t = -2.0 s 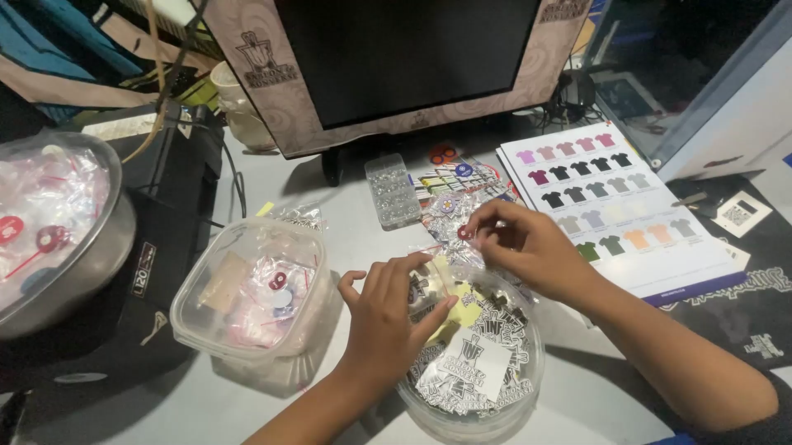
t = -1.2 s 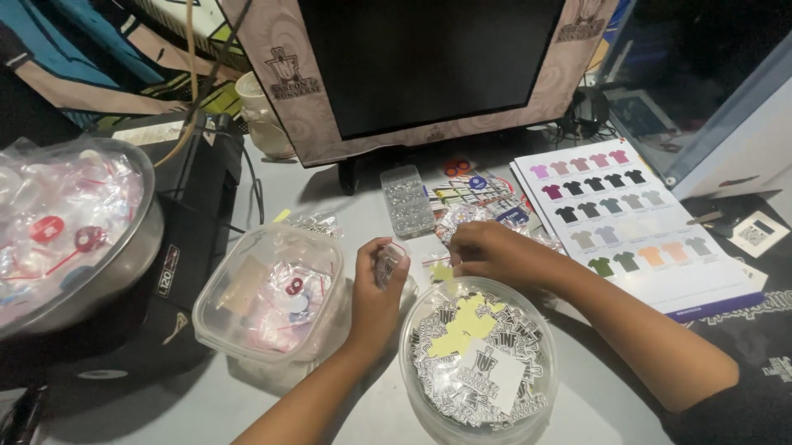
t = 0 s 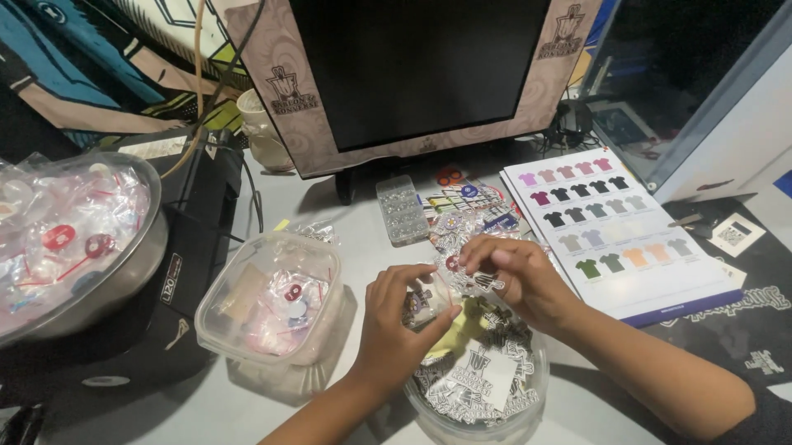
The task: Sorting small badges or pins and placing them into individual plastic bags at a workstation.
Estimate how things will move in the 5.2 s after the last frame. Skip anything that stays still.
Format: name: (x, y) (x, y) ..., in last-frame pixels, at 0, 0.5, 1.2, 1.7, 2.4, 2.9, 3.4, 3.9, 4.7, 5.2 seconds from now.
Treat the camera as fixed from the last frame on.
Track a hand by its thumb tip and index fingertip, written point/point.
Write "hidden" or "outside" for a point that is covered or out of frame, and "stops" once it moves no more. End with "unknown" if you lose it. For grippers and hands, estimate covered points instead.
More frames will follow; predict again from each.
small zip bag with flower badge: (424, 300) (439, 294) (453, 303) (459, 304) (463, 311) (473, 319) (452, 309) (465, 314) (452, 297) (459, 299)
yellow-backed logo sticker: (485, 279) (458, 279) (463, 294) (466, 297) hidden hidden hidden hidden hidden hidden
left hand: (457, 311)/(436, 276) (462, 314)/(445, 273) (467, 315)/(450, 281) (468, 319)/(455, 285) (477, 328)/(469, 293) (485, 334)/(482, 302) (476, 330)/(467, 282) (482, 338)/(473, 292) (432, 289)/(433, 269) (439, 292)/(440, 274)
right hand: (491, 259)/(474, 271) (459, 290)/(450, 270) (461, 301)/(457, 260) (465, 298)/(452, 264) (464, 304)/(476, 302) (476, 308)/(494, 310) (454, 307)/(458, 311) (451, 321)/(447, 305) (463, 295)/(455, 289) (461, 295)/(455, 292)

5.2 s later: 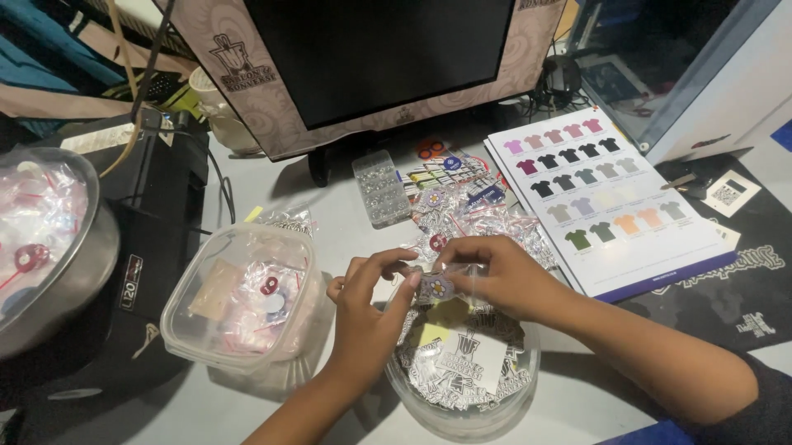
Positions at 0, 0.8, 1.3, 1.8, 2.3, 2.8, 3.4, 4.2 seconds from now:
small zip bag with flower badge: (439, 286) (408, 285) (400, 300) (417, 320) (425, 320) (426, 321) (429, 322) (430, 315)
yellow-backed logo sticker: hidden hidden (440, 321) (454, 290) (456, 293) (456, 287) (450, 291) (443, 291)
left hand: (417, 280)/(417, 261) (430, 298)/(414, 265) (417, 308)/(406, 273) (444, 333)/(429, 294) (446, 332)/(430, 293) (449, 337)/(433, 293) (449, 335)/(432, 293) (447, 326)/(427, 295)
right hand: (442, 281)/(436, 278) (440, 272)/(431, 270) (439, 344)/(425, 317) (464, 285)/(450, 281) (458, 294)/(458, 288) (450, 303)/(451, 288) (450, 312)/(446, 290) (443, 306)/(444, 292)

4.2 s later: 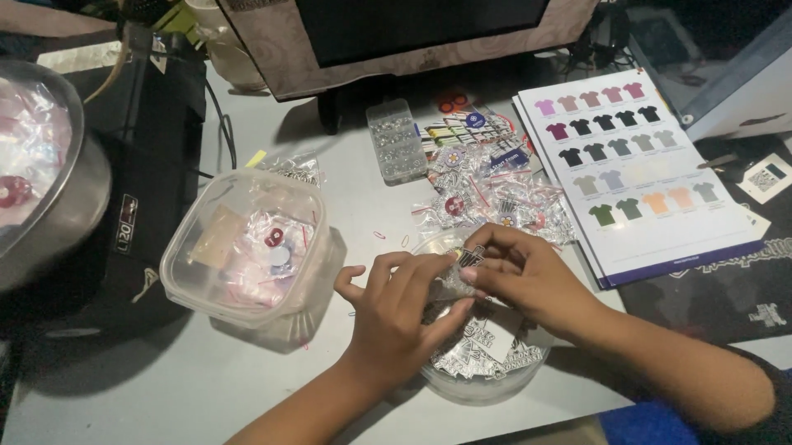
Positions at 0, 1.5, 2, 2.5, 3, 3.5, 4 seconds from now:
small zip bag with flower badge: (450, 283) (454, 257) (453, 269) (454, 288) (441, 283) (452, 262) (455, 262)
left hand: (468, 296)/(450, 262) (434, 274)/(413, 224) (425, 263)/(431, 259) (448, 279)/(445, 276) (440, 275)/(440, 265) (431, 268)/(407, 220) (432, 266)/(407, 214)
right hand: (464, 274)/(465, 260) (470, 265)/(481, 257) (485, 263)/(479, 257) (477, 289)/(463, 273) (467, 286)/(467, 281) (479, 261)/(479, 256) (473, 260)/(481, 261)

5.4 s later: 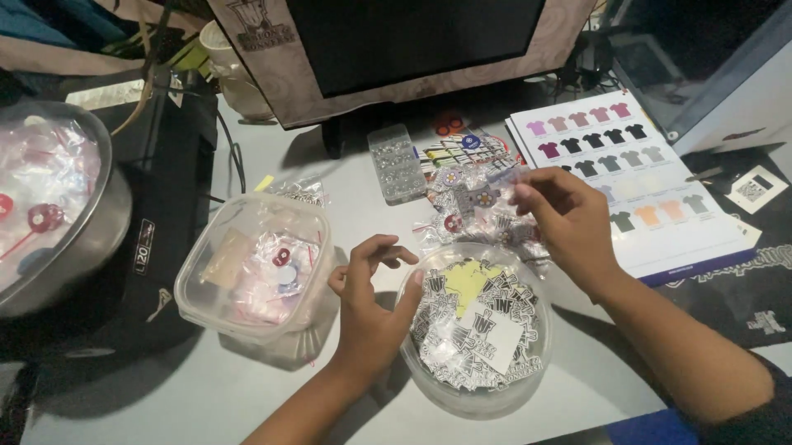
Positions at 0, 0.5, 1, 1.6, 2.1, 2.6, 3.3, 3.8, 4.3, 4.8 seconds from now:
small zip bag with flower badge: (483, 197) (454, 188) stops
small zip bag with purple badge: hidden hidden hidden (277, 243) (268, 233) (453, 298) (440, 277) (453, 296) (451, 303) (449, 302)
left hand: (422, 277)/(397, 244) (336, 248)/(327, 231) (277, 296)/(284, 258) (276, 243)/(272, 238) (269, 215)/(285, 216) (443, 297)/(447, 290) (438, 296)/(431, 257) (440, 292)/(439, 289) stops
right hand: (518, 189)/(515, 185) (518, 191)/(530, 164) (513, 201)/(523, 181) (508, 207)/(517, 191) (510, 207)/(519, 192) (468, 313)/(456, 278) (483, 281)/(470, 268) (477, 297)/(464, 281) (474, 294)/(466, 286) (472, 293)/(471, 294)

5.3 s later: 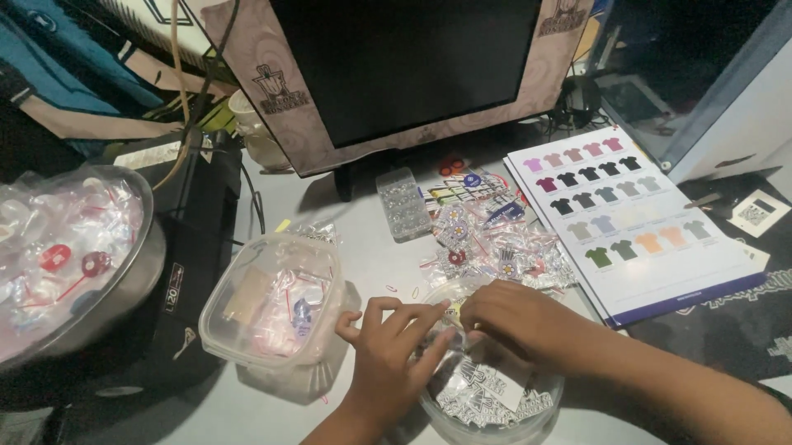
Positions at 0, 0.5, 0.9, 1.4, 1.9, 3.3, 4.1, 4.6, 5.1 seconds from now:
small zip bag with purple badge: (448, 334) (449, 339) (448, 333) (447, 327) (452, 312) (433, 318) stops
yellow-backed logo sticker: hidden hidden hidden hidden hidden (469, 315) (469, 316) (472, 297) (463, 295)
left hand: (449, 331)/(449, 305) (471, 355)/(450, 306) (460, 350)/(452, 305) (469, 353)/(442, 297) (432, 314)/(441, 323) (451, 333)/(438, 296) stops
right hand: (471, 340)/(466, 334) (470, 346)/(467, 341) (463, 351)/(456, 335) (473, 334)/(467, 329) (475, 314)/(473, 309) (475, 332)/(469, 302) (476, 304)/(467, 305) (486, 284)/(475, 284) (477, 303)/(469, 282)

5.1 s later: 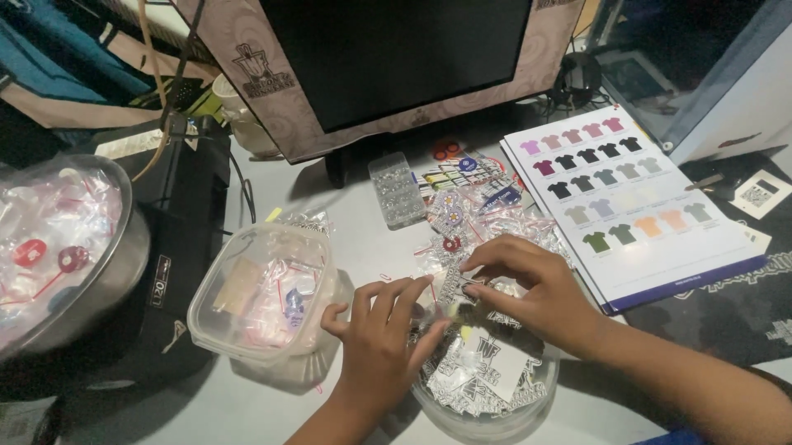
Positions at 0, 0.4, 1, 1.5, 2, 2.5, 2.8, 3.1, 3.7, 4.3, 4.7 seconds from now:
small zip bag with purple badge: (427, 309) (428, 308) (431, 314) (443, 316) (447, 323) (452, 322) (437, 318) (431, 316) stops
yellow-backed logo sticker: (455, 284) (450, 299) (449, 304) (454, 310) hidden hidden hidden hidden hidden hidden hidden
yellow-backed logo sticker: hidden hidden hidden hidden hidden hidden hidden (464, 313) (476, 286) (471, 289) (468, 301)
left hand: (445, 319)/(427, 282) (446, 322)/(429, 286) (445, 317)/(427, 286) (453, 324)/(445, 294) (469, 330)/(465, 314) (464, 340)/(451, 303) (459, 334)/(438, 291) (454, 332)/(432, 289) (450, 329)/(431, 288) (446, 326)/(429, 288) (444, 327)/(432, 289)
right hand: (469, 292)/(461, 270) (467, 307)/(455, 283) (470, 308)/(458, 284) (463, 308)/(454, 277) (451, 328)/(467, 322) (461, 321)/(446, 309) (460, 302)/(456, 292) (468, 323)/(466, 295) (474, 297)/(475, 292) (473, 292)/(475, 289) (465, 308)/(466, 308)

